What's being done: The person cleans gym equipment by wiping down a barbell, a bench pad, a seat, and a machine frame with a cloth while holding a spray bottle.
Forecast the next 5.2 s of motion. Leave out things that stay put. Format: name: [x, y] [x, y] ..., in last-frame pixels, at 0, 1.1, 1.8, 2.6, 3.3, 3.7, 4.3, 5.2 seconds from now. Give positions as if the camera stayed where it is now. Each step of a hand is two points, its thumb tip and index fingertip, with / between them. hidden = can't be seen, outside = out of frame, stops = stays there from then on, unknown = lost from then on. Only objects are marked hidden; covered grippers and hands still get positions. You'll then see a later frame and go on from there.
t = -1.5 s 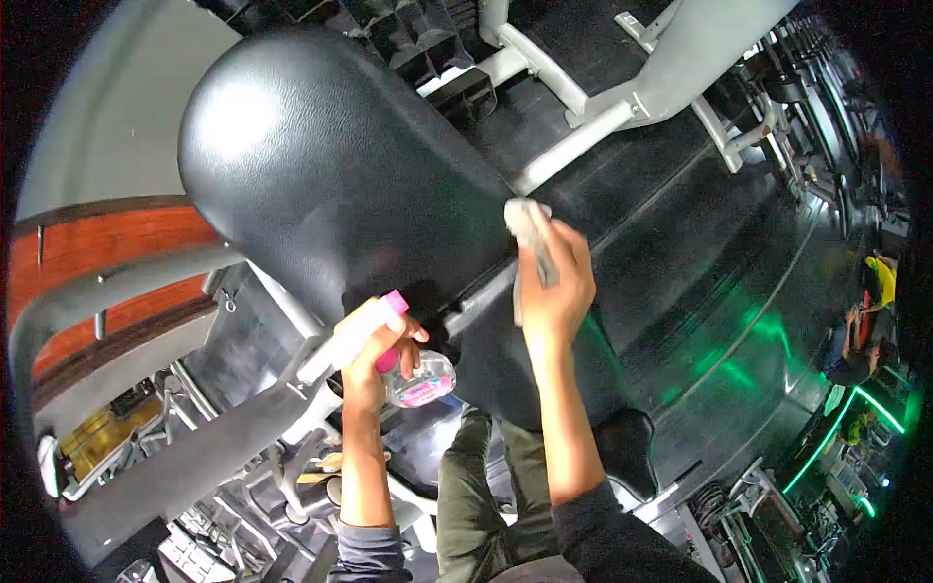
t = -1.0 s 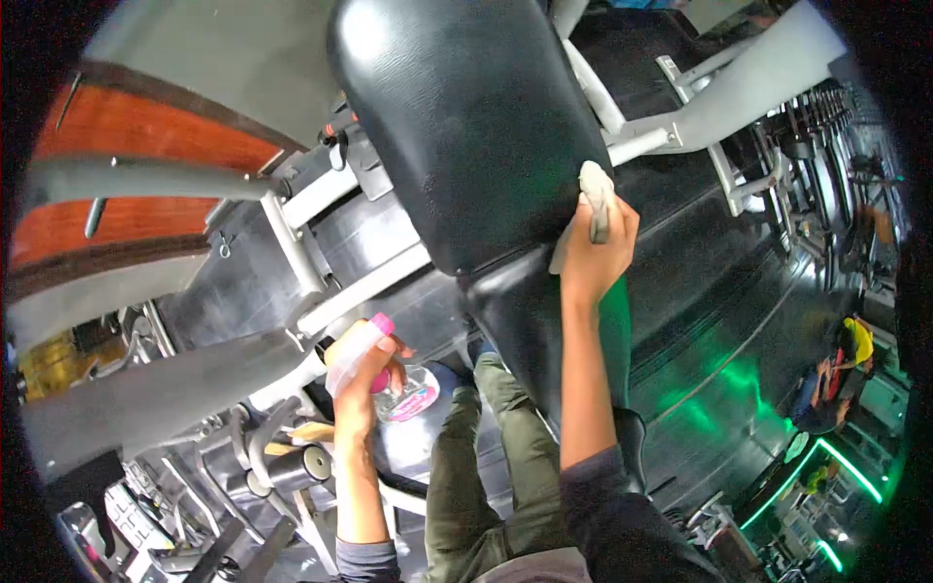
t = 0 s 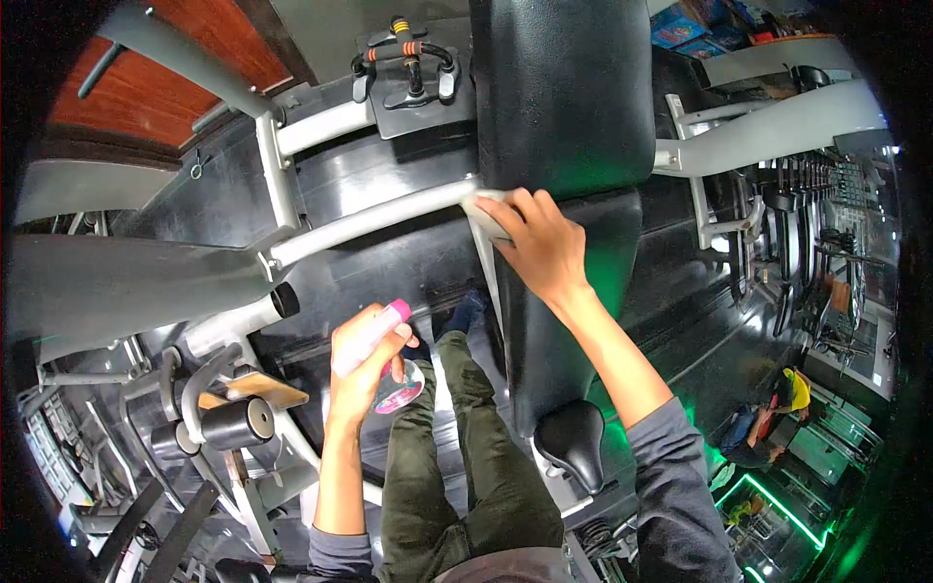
clear spray bottle with pink nozzle: [389, 369] [487, 327] [479, 363] [541, 301] [564, 292] [557, 295] [550, 297] [561, 304]
light grey cleaning cloth: [485, 213] [586, 275] [560, 218] [627, 210] [610, 213] [636, 215] [636, 244] [624, 246]
left hand: [403, 328]/[404, 334] [500, 281]/[501, 297] [494, 323]/[493, 332] [572, 283]/[569, 289] [574, 255]/[571, 264] [560, 256]/[554, 273] [553, 258]/[543, 278] [574, 265]/[573, 277]
right hand: [502, 240]/[481, 200] [579, 277]/[582, 255] [557, 235]/[562, 209] [621, 226]/[629, 202] [613, 233]/[611, 212] [631, 235]/[639, 211] [640, 230]/[637, 222] [618, 262]/[629, 239]

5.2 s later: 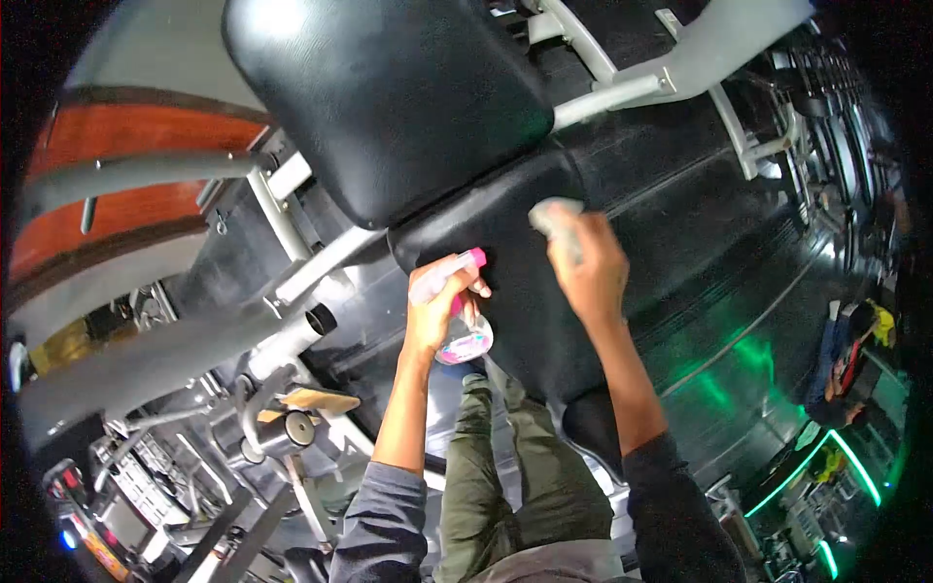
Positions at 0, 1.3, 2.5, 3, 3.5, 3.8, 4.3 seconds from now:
clear spray bottle with pink nozzle: [461, 318] [369, 422] [449, 423] [472, 410] [498, 378] [514, 364] [515, 359]
light grey cleaning cloth: [555, 223] [405, 289] [418, 298] [494, 320] [539, 294] [548, 292] [587, 285]
left hand: [469, 271]/[479, 281] [360, 389]/[372, 389] [442, 393]/[451, 392] [461, 372]/[475, 369] [506, 342]/[515, 344] [529, 330]/[535, 333] [532, 316]/[536, 317]
right hand: [555, 243]/[557, 213] [419, 302]/[399, 283] [443, 311]/[415, 302] [519, 337]/[495, 327] [556, 311]/[545, 300] [564, 313]/[550, 300] [582, 295]/[590, 273]

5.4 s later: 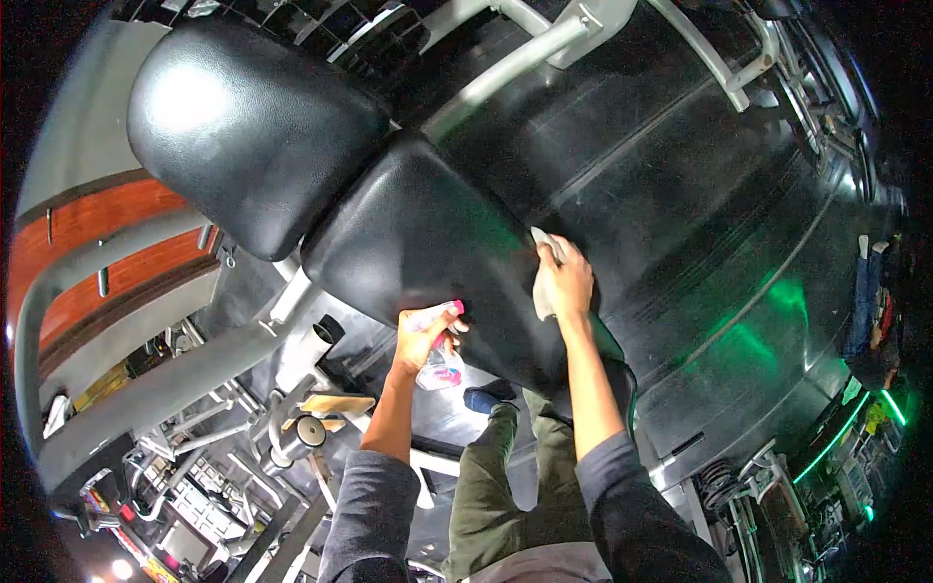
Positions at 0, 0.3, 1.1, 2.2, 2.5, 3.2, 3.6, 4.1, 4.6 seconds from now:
clear spray bottle with pink nozzle: [437, 354] [441, 355] [438, 355] [442, 417] [437, 424] [429, 449] [423, 449] [425, 457] [432, 459]
light grey cleaning cloth: [542, 270] [521, 270] [519, 290] [485, 334] [416, 337] [434, 358] [438, 359] [450, 355] [461, 366]
left hand: [453, 307]/[461, 319] [456, 307]/[461, 314] [456, 311]/[462, 311] [423, 401]/[444, 397] [411, 406]/[433, 402] [405, 424]/[428, 429] [401, 425]/[424, 428] [405, 431]/[425, 436] [413, 432]/[433, 436]
right hand: [540, 243]/[550, 234] [517, 282]/[523, 253] [519, 303]/[515, 281] [497, 344]/[487, 332] [429, 345]/[414, 334] [454, 366]/[435, 362] [454, 365]/[439, 358] [460, 359]/[461, 354] [482, 369]/[464, 368]

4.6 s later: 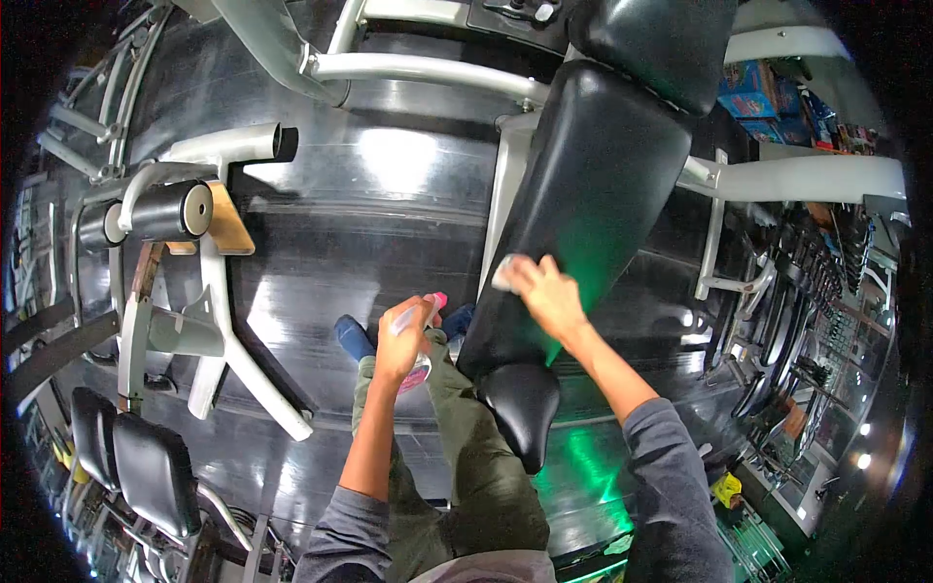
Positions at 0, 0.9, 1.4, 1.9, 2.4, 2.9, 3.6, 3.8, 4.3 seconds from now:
clear spray bottle with pink nozzle: [415, 350] [486, 341] [523, 326] [545, 322] [547, 314] [552, 297] stops
light grey cleaning cloth: [507, 273] [556, 283] [576, 291] [594, 305] [589, 282] [620, 271] [594, 304] [601, 302] [576, 323]
left hand: [431, 297]/[437, 321] [515, 299]/[508, 316] [550, 289]/[542, 296] [572, 285]/[560, 291] [570, 286]/[561, 292] [575, 295]/[569, 298] [567, 298]/[564, 299] stops
right hand: [530, 290]/[512, 276] [568, 296]/[558, 283] [575, 311]/[574, 296] [589, 317]/[600, 302] [577, 296]/[595, 279] [611, 281]/[631, 267] [605, 288]/[600, 286] [610, 286]/[605, 283] [590, 309]/[584, 310]

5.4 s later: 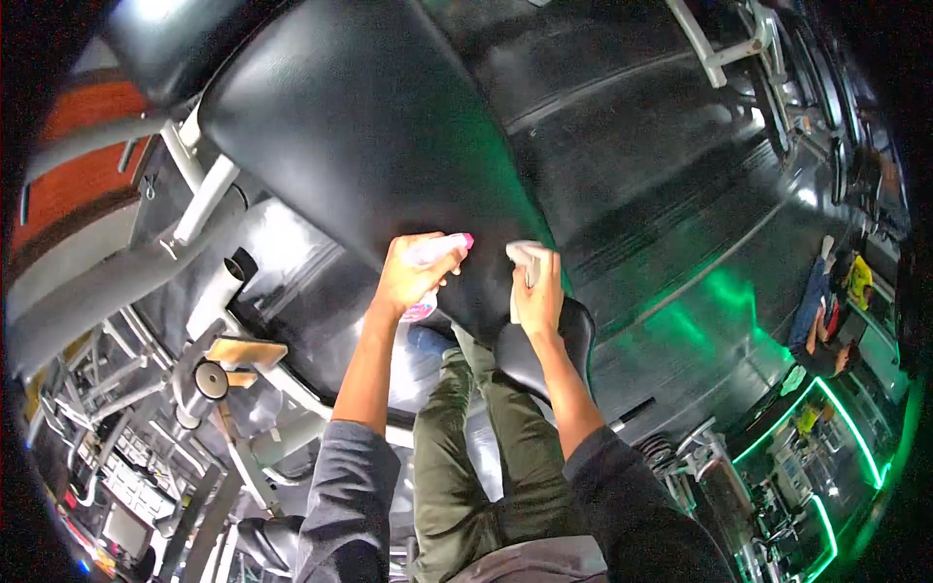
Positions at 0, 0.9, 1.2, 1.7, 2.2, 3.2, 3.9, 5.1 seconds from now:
clear spray bottle with pink nozzle: [426, 286] [390, 364] [396, 388] [399, 384] [400, 387] [384, 407] [411, 390] [458, 361]
light grey cleaning cloth: [523, 267] [468, 262] [474, 296] [445, 300] [414, 298] [439, 313] [437, 300] [507, 290]
left hand: [459, 252]/[461, 258] [396, 351]/[401, 359] [394, 363]/[402, 362] [397, 353]/[408, 351] [396, 358]/[408, 359] [378, 379]/[389, 379] [418, 365]/[424, 366] [464, 321]/[467, 340]
right hand: [520, 265]/[529, 247] [462, 251]/[471, 234] [473, 301]/[473, 284] [466, 309]/[450, 307] [433, 305]/[421, 300] [456, 321]/[444, 309] [458, 308]/[433, 303] [506, 286]/[505, 269]

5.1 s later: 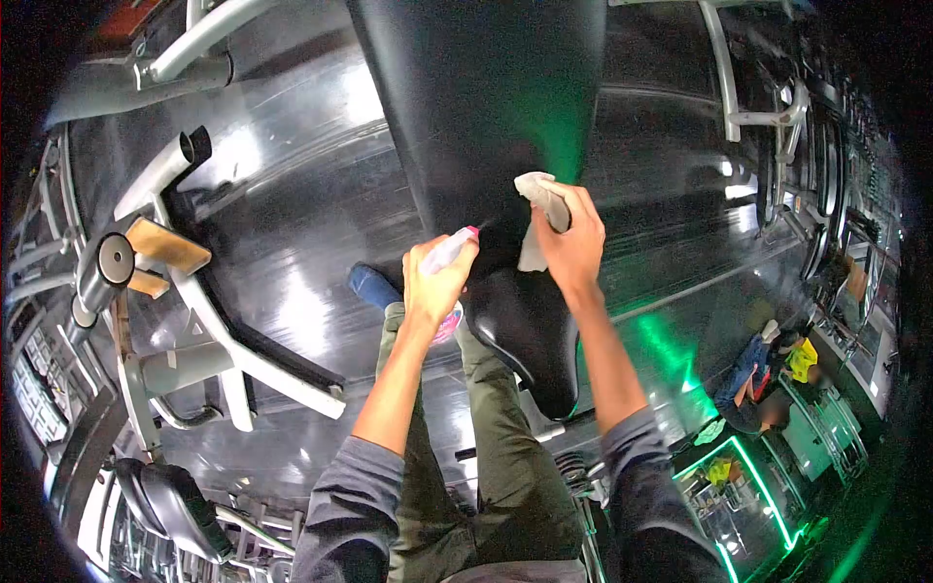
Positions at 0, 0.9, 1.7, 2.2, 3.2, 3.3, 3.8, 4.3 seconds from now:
clear spray bottle with pink nozzle: [446, 289] [477, 228] [485, 222] [491, 221] [487, 219] [483, 222] [442, 253] [333, 343]
light grey cleaning cloth: [539, 211] [540, 244] [592, 167] [583, 178] [557, 230] [549, 235] [494, 255] [458, 253]
left hand: [472, 236]/[463, 265] [520, 200]/[513, 210] [514, 198]/[506, 206] [514, 195]/[502, 208] [514, 201]/[507, 210] [512, 201]/[504, 210] [474, 250]/[471, 247] [341, 308]/[348, 317]
right hand: [539, 208]/[547, 185] [538, 241]/[545, 225] [596, 156]/[605, 141] [593, 156]/[586, 148] [569, 221]/[582, 213] [558, 226]/[576, 218] [503, 238]/[524, 235] [457, 252]/[470, 235]

